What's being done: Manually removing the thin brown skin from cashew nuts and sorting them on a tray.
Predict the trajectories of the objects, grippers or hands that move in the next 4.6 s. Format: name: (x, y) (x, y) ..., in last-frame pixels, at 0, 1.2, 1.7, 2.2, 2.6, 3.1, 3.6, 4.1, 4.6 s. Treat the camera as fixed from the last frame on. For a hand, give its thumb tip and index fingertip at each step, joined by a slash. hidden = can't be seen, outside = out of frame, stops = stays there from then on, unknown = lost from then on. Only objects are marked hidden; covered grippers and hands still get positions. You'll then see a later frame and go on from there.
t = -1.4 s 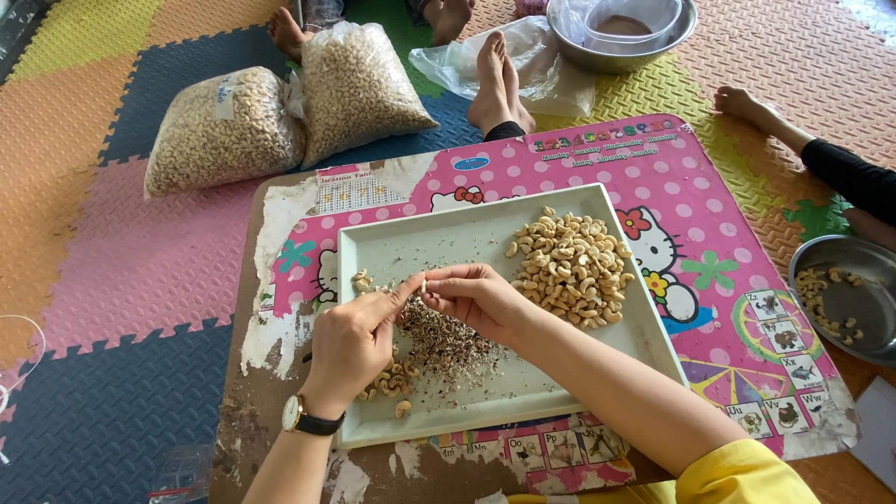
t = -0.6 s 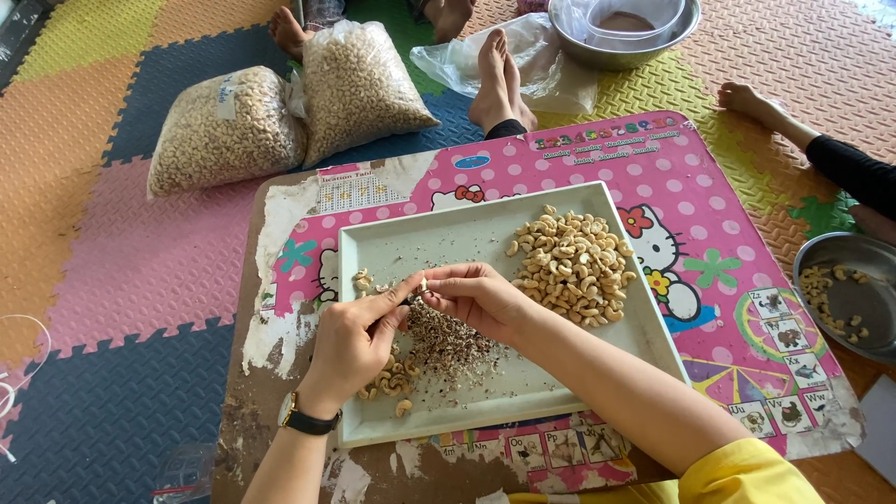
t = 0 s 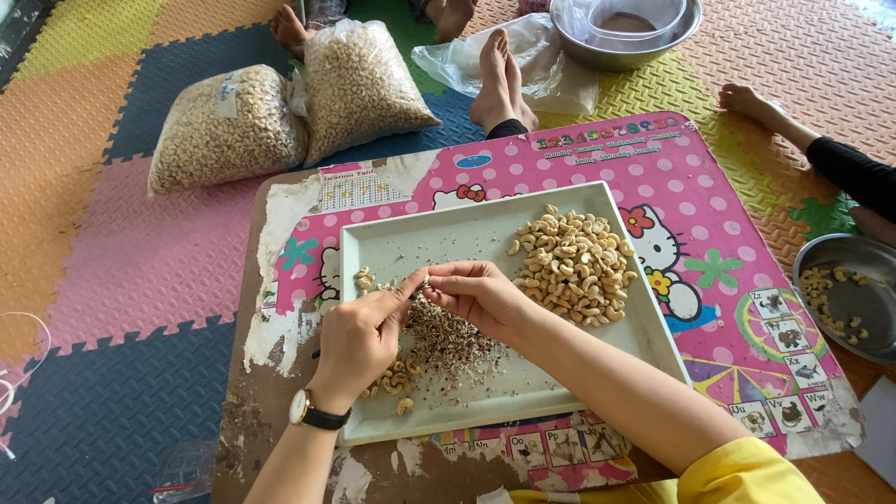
left hand: (406, 296)/(428, 271) (399, 295)/(425, 275) (403, 299)/(428, 275) (391, 293)/(421, 270) (405, 295)/(425, 271) (402, 299)/(426, 272) (395, 290)/(414, 263) (410, 295)/(407, 247) (417, 302)/(430, 263)

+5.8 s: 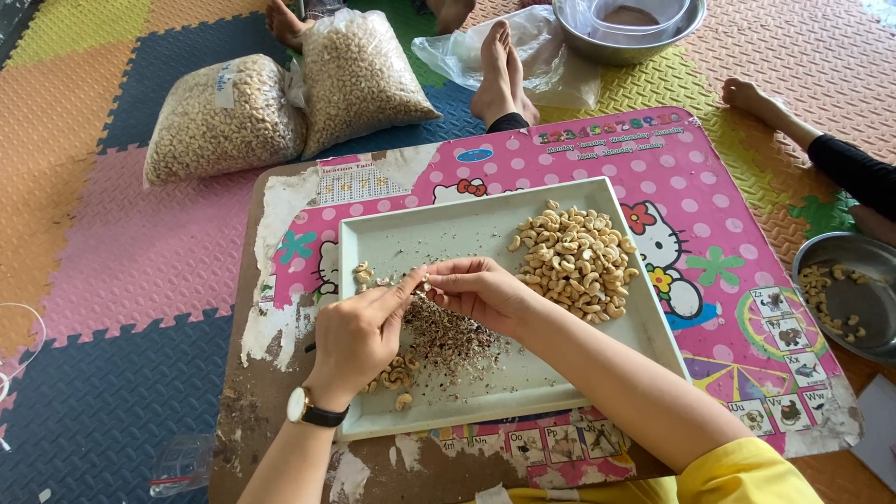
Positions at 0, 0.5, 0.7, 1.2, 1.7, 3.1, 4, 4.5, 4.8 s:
small black-handled peeling knife: (377, 312) (372, 308) (374, 310) (333, 310) (349, 316) (380, 318) stops
left hand: (407, 294)/(425, 269) (400, 294)/(422, 269) (400, 290)/(422, 265) (379, 276)/(389, 246) (387, 285)/(393, 251) (412, 299)/(429, 270) stops

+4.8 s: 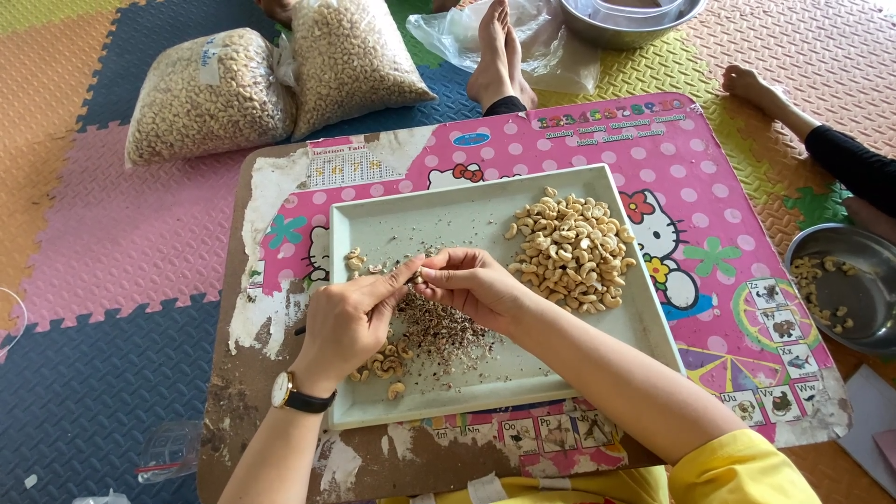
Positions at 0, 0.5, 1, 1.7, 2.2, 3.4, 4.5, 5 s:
left hand: (405, 283)/(425, 260) (407, 285)/(428, 259) (399, 279)/(423, 261) (404, 287)/(426, 261) (405, 284)/(427, 259) (399, 277)/(400, 228) (410, 283)/(428, 248) (408, 283)/(423, 253)

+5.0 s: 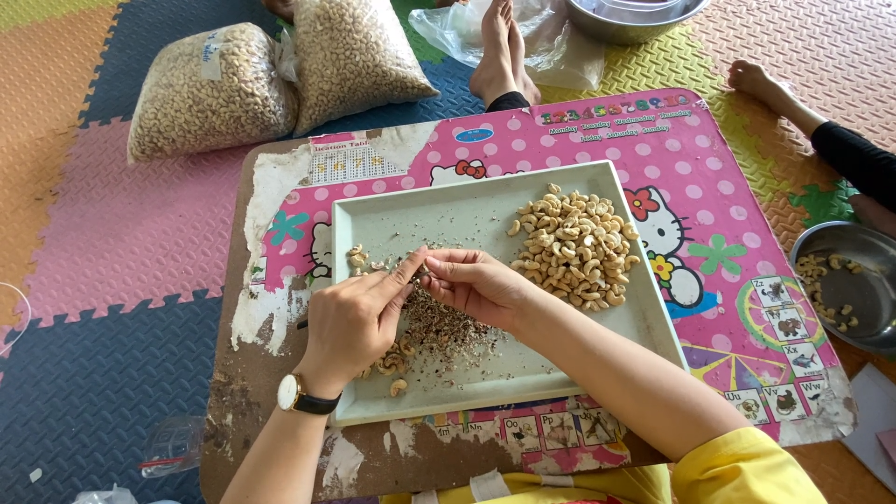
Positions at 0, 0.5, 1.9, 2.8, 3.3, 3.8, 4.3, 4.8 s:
right hand: (436, 260)/(423, 255) (436, 261)/(426, 255) (425, 275)/(424, 250) (424, 281)/(422, 254) stops

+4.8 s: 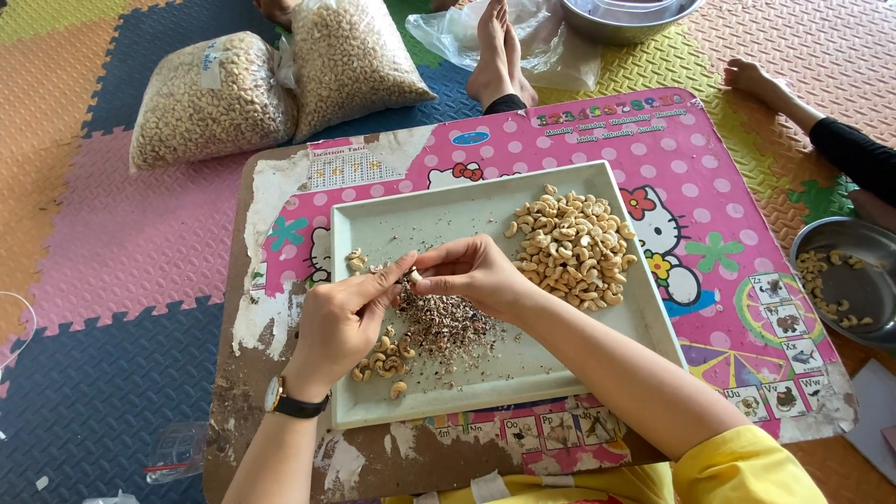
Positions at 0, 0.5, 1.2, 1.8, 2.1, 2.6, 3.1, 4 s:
small black-handled peeling knife: (372, 300) (366, 299) (365, 304) (365, 303) (368, 303) (351, 300) (367, 301) (367, 302)
right hand: (420, 288)/(416, 260) (419, 292)/(413, 265) (417, 300)/(409, 274) (417, 306)/(408, 279) (418, 303)/(411, 276) (418, 298)/(412, 274) (421, 288)/(415, 264) (422, 287)/(415, 263)

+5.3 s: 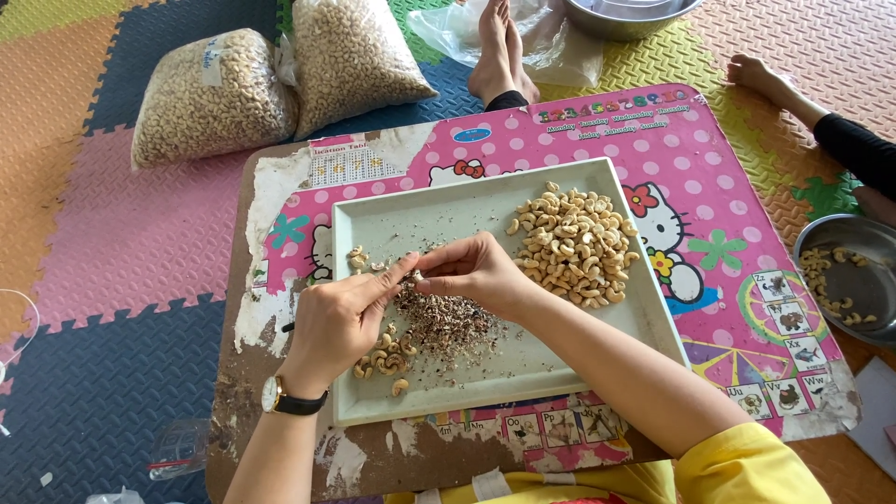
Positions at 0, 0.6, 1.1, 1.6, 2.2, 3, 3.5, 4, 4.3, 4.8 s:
cashew nut: (416, 276) (416, 278) (420, 259) stops
right hand: (427, 291)/(419, 264) (423, 292)/(414, 266) (430, 265)/(423, 246) (428, 263)/(424, 248) (434, 262)/(428, 251) (432, 266)/(425, 249) stops

